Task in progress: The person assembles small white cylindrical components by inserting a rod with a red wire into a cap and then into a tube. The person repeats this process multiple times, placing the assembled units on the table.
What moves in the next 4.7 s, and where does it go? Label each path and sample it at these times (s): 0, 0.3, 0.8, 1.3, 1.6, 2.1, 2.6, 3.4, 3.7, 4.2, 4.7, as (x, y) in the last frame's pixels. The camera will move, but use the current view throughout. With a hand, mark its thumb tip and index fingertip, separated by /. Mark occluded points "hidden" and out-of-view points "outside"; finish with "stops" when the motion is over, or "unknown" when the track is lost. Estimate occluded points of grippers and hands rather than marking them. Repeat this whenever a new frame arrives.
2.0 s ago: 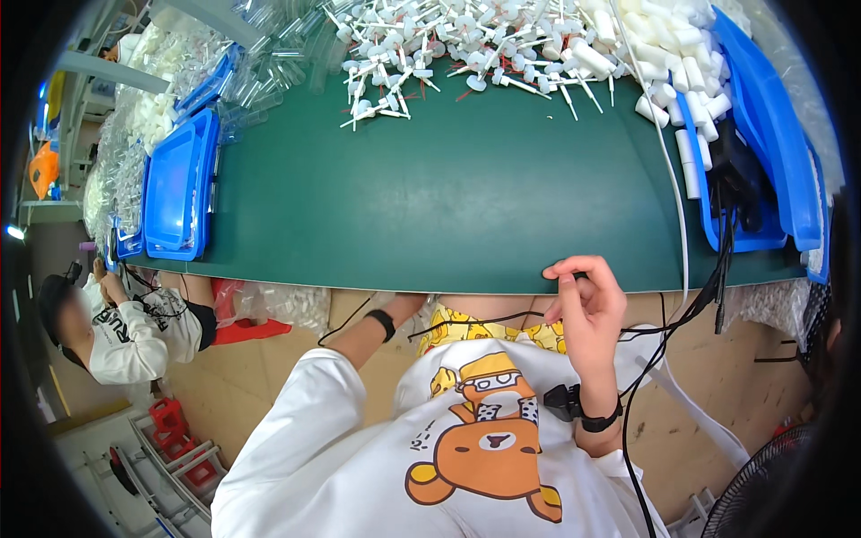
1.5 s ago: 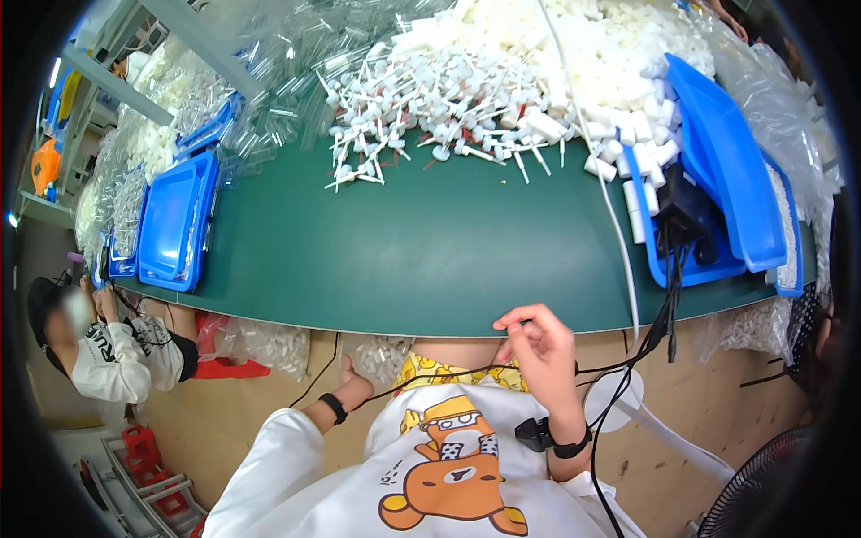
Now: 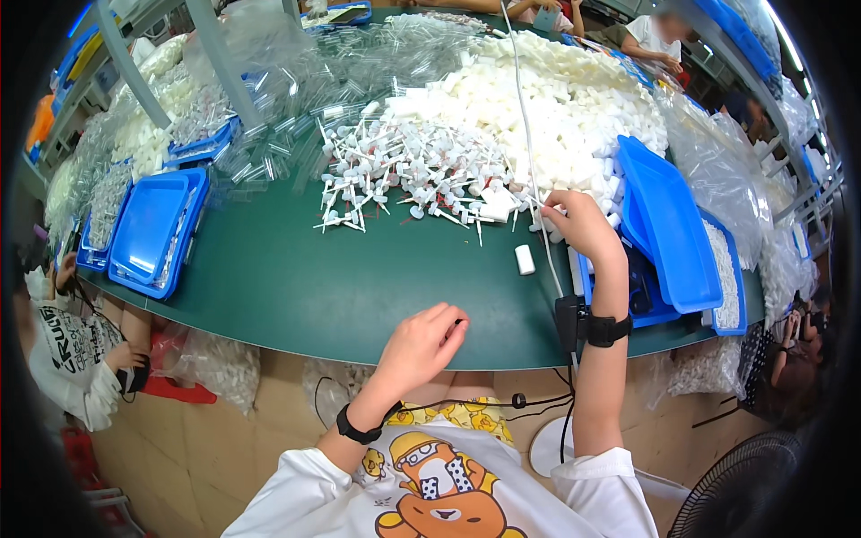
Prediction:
white cylinder: hidden hidden (466, 300) (468, 303) (450, 300) (441, 326) (456, 333) (471, 319) (472, 325) (472, 335) (474, 338)
gray cap with white rod and red wire: hidden hidden (481, 300) (507, 293) (512, 289) (470, 311) (494, 320) (487, 320) (484, 319) (480, 324) (483, 327)
left hand: (462, 326)/(462, 325) (464, 329)/(462, 327) (463, 311)/(473, 286) (467, 315)/(465, 288) (453, 306)/(449, 286) (474, 327)/(474, 328) (481, 340)/(480, 328) (469, 322)/(476, 297) (469, 325)/(467, 298) (471, 335)/(471, 314) (470, 336)/(475, 318)
right hand: (545, 210)/(548, 209) (552, 209)/(555, 207) (493, 320)/(478, 313) (496, 317)/(486, 311) (501, 315)/(490, 315) (474, 337)/(471, 332) (490, 329)/(489, 305) (483, 328)/(482, 304) (481, 327)/(481, 303) (476, 333)/(481, 310) (477, 335)/(483, 314)

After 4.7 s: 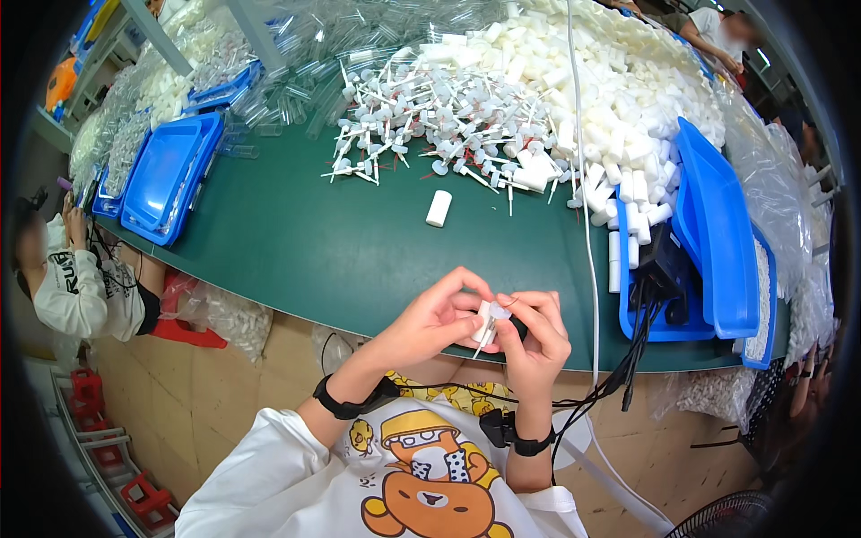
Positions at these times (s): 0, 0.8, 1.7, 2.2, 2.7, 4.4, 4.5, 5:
white cylinder: (484, 323) (490, 321) (492, 315) (483, 320) (484, 320) (494, 314) (503, 317) (491, 328)
gray cap with white rod and red wire: (496, 312) (499, 307) (500, 302) (496, 303) (502, 304) (509, 310) (519, 314) (509, 324)
left hand: (481, 320)/(490, 299) (486, 325)/(492, 296) (489, 327)/(493, 305) (482, 337)/(493, 301) (489, 335)/(485, 304) (487, 313)/(498, 300) (497, 318)/(508, 304) (485, 338)/(494, 313)
right hand: (489, 320)/(499, 296) (497, 313)/(504, 294) (506, 306)/(501, 288) stops

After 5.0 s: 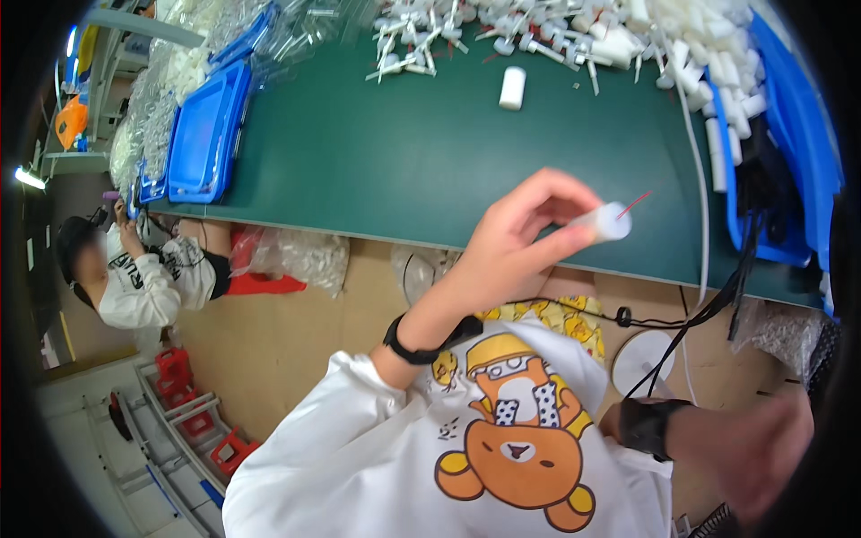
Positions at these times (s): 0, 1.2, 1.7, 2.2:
white cylinder: (593, 226) (633, 192) (627, 196) (622, 203)
gray cap with white rod and red wire: (613, 221) (649, 182) (642, 189) (638, 195)
bunch of clear plastic tubes: hidden (300, 40) (333, 57) (382, 117)
left hand: (587, 239)/(595, 207) (307, 41)/(282, 39) (354, 81)/(344, 54) (408, 159)/(405, 105)

